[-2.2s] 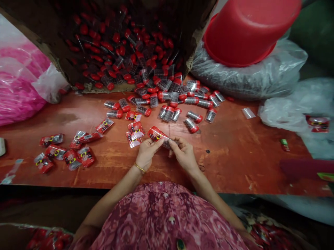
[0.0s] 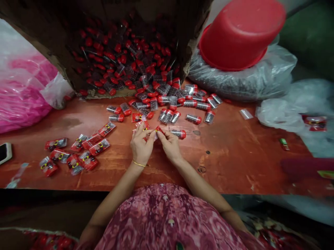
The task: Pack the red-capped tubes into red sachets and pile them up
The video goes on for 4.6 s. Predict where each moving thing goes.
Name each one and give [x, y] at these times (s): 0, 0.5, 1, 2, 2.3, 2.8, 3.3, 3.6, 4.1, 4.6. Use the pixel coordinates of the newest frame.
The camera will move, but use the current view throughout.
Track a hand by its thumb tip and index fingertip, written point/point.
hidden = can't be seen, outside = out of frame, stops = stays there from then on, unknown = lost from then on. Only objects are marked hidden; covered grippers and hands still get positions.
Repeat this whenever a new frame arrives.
red-capped clear tube: [178, 133] [178, 133] [183, 136] [180, 149] [178, 151] [180, 150] [181, 151] [177, 148] [168, 141] [154, 138]
red printed sachet: [150, 133] [154, 134] [156, 135] [158, 137] [160, 138] [163, 138] [163, 140] [164, 140] [160, 135] [150, 136]
left hand: [154, 132]/[153, 129] [160, 137]/[158, 138] [156, 133]/[154, 136] [161, 135]/[158, 137] [161, 134]/[161, 139] [162, 135]/[161, 142] [164, 137]/[163, 143] [163, 139]/[164, 140] [168, 139]/[165, 139] [160, 137]/[158, 139]
right hand: [158, 132]/[156, 135] [161, 136]/[159, 142] [176, 143]/[177, 141] [185, 153]/[182, 149] [183, 154]/[179, 151] [184, 154]/[181, 151] [185, 153]/[182, 151] [181, 151]/[178, 149] [174, 145]/[171, 143] [162, 144]/[159, 145]

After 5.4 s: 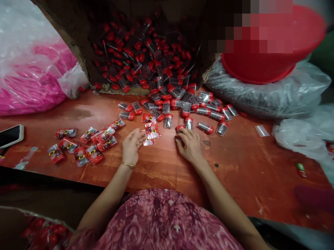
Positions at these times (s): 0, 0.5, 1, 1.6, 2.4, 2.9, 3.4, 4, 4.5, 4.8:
red-capped clear tube: [181, 131] [182, 137] [185, 138] [182, 140] [176, 153] [174, 146] [167, 141] hidden hidden hidden
red printed sachet: [152, 130] [153, 130] [164, 136] [162, 137] [166, 144] [165, 138] [162, 136] [115, 125] [117, 131] [117, 131]
red-capped clear tube: [188, 124] [188, 124] [188, 124] [188, 124] [188, 124] [188, 124] [188, 124] [188, 124] [182, 145] [183, 145]
left hand: [136, 129]/[139, 129] [156, 133]/[155, 131] [161, 135]/[161, 138] [163, 135]/[160, 139] [166, 138]/[164, 143] [174, 144]/[170, 141] [170, 141]/[166, 140] [115, 127]/[122, 127] [157, 135]/[156, 131] [156, 132]/[155, 129]
right hand: [177, 139]/[176, 136] [175, 143]/[175, 141] [169, 136]/[167, 141] [182, 145]/[183, 138] [180, 159]/[176, 150] [176, 154]/[175, 143] [173, 149]/[174, 145] [179, 127]/[183, 121] [182, 151]/[179, 145] [175, 146]/[173, 142]

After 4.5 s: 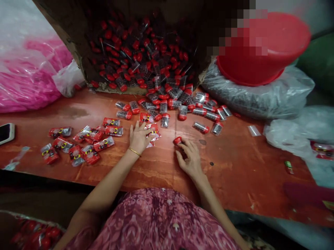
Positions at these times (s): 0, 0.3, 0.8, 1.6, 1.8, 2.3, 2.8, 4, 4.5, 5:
red-capped clear tube: [180, 144] [181, 144] [184, 144] [182, 153] [175, 158] [176, 156] [176, 153] [155, 140] hidden hidden
red printed sachet: [152, 130] [152, 130] [161, 136] [162, 138] [164, 140] [165, 140] [166, 142] [153, 137] [113, 131] [113, 131]
red-capped clear tube: [201, 128] [201, 128] [201, 128] [201, 128] [201, 128] [201, 128] [201, 128] [201, 128] [184, 132] [185, 131]
left hand: [155, 135]/[154, 130] [154, 131]/[153, 129] [160, 136]/[161, 140] [159, 134]/[157, 137] [161, 134]/[157, 138] [163, 135]/[160, 140] [166, 139]/[162, 140] [160, 138]/[158, 138] [135, 131]/[139, 131] [162, 138]/[150, 125]
right hand: [179, 150]/[177, 144] [173, 145]/[171, 141] [167, 135]/[168, 146] [182, 155]/[182, 153] [177, 161]/[176, 158] [177, 159]/[177, 156] [177, 155]/[176, 154] [164, 141]/[167, 143] [181, 138]/[180, 128] unknown

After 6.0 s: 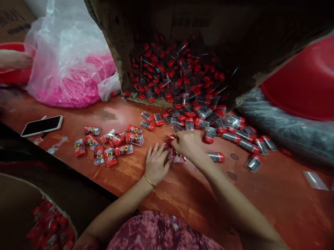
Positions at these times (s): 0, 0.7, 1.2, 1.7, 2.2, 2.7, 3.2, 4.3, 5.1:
red-capped clear tube: [215, 158] [215, 158] [215, 158] [215, 158] [215, 158] [216, 155] [213, 171] [206, 172] [191, 164]
red printed sachet: hidden hidden [179, 150] [178, 151] [187, 155] [187, 157] [192, 167] [197, 159] [189, 154]
left hand: [171, 159]/[170, 150] [171, 157]/[171, 148] [177, 150]/[174, 144] [173, 145]/[174, 142] [183, 155]/[182, 159] [184, 154]/[180, 155] [189, 157]/[185, 159] [201, 173]/[193, 164] [194, 159]/[190, 160]
right hand: [176, 138]/[177, 139] [178, 148]/[178, 149] [190, 154]/[186, 151] [185, 152]/[182, 149] [190, 155]/[186, 162] [207, 153]/[211, 152] [211, 174]/[214, 171] [202, 173]/[198, 170] [191, 173]/[193, 169]

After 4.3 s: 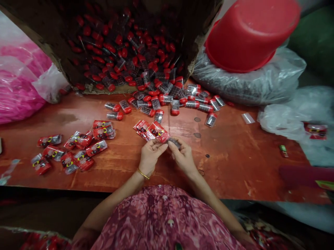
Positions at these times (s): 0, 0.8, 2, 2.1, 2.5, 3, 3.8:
red-capped clear tube: [171, 141] [158, 139] [156, 137] [156, 137] hidden hidden hidden
red printed sachet: [159, 133] [151, 130] [153, 134] [153, 134] [100, 133] [100, 138] [100, 138]
red-capped clear tube: [210, 120] [210, 120] [210, 120] [210, 120] [212, 115] [182, 132] [186, 134]
left hand: [167, 143]/[161, 139] [158, 134]/[159, 136] [161, 139]/[162, 140] [161, 140]/[162, 142] [100, 133]/[108, 129] [148, 130]/[146, 127] [153, 133]/[151, 128]
right hand: [168, 143]/[167, 142] [160, 146]/[163, 143] [157, 144]/[163, 145] [155, 144]/[162, 146] [199, 117]/[204, 112] [178, 140]/[177, 135] [159, 128]/[157, 133]

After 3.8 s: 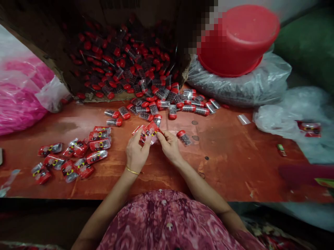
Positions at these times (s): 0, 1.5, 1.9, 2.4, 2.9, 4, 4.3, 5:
red-capped clear tube: [184, 138] [167, 154] [168, 152] [166, 151] [166, 147] [156, 143] [154, 142] [155, 140]
red printed sachet: [151, 132] [158, 137] [157, 140] [158, 141] [159, 138] [151, 138] [148, 135] [153, 137]
left hand: [152, 138]/[150, 133] [160, 139]/[159, 144] [159, 138]/[157, 142] [160, 140]/[159, 141] [167, 143]/[162, 141] [159, 137]/[160, 141] [156, 137]/[157, 136] [158, 142]/[164, 149]
right hand: [158, 133]/[156, 138] [174, 155]/[167, 152] [174, 155]/[168, 151] [174, 153]/[168, 149] [176, 150]/[171, 146] [164, 146]/[162, 145] [162, 147]/[161, 147] [160, 145]/[161, 146]

